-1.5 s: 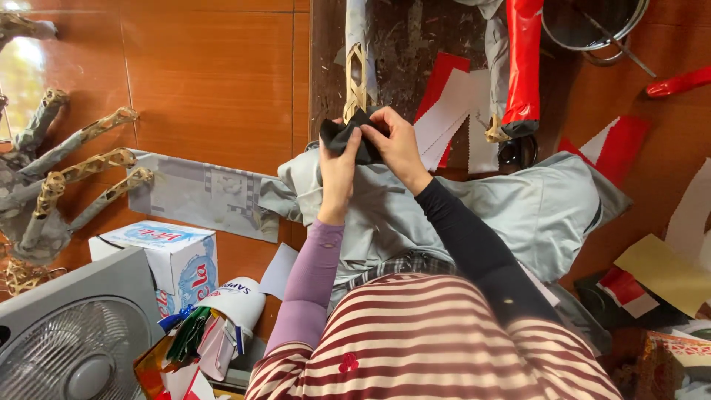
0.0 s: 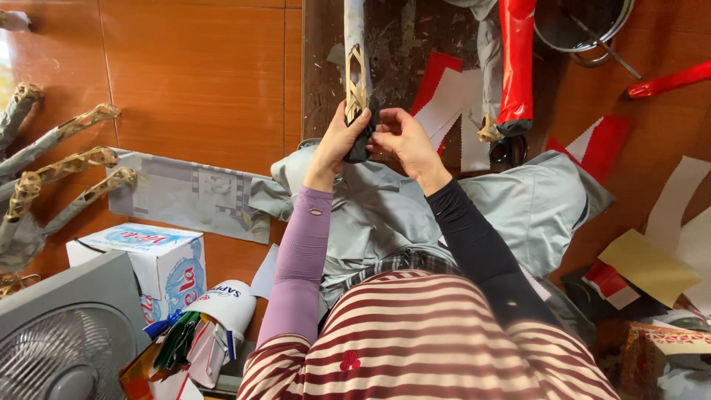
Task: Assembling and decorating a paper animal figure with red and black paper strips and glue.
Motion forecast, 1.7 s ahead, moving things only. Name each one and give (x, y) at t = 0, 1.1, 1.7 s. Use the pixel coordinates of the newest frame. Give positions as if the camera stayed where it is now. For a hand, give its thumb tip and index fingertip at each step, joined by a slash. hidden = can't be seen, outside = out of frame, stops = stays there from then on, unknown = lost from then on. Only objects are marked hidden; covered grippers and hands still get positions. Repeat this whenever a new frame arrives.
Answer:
right hand: (377, 130)/(378, 116) (391, 120)/(386, 114) (493, 251)/(507, 247)

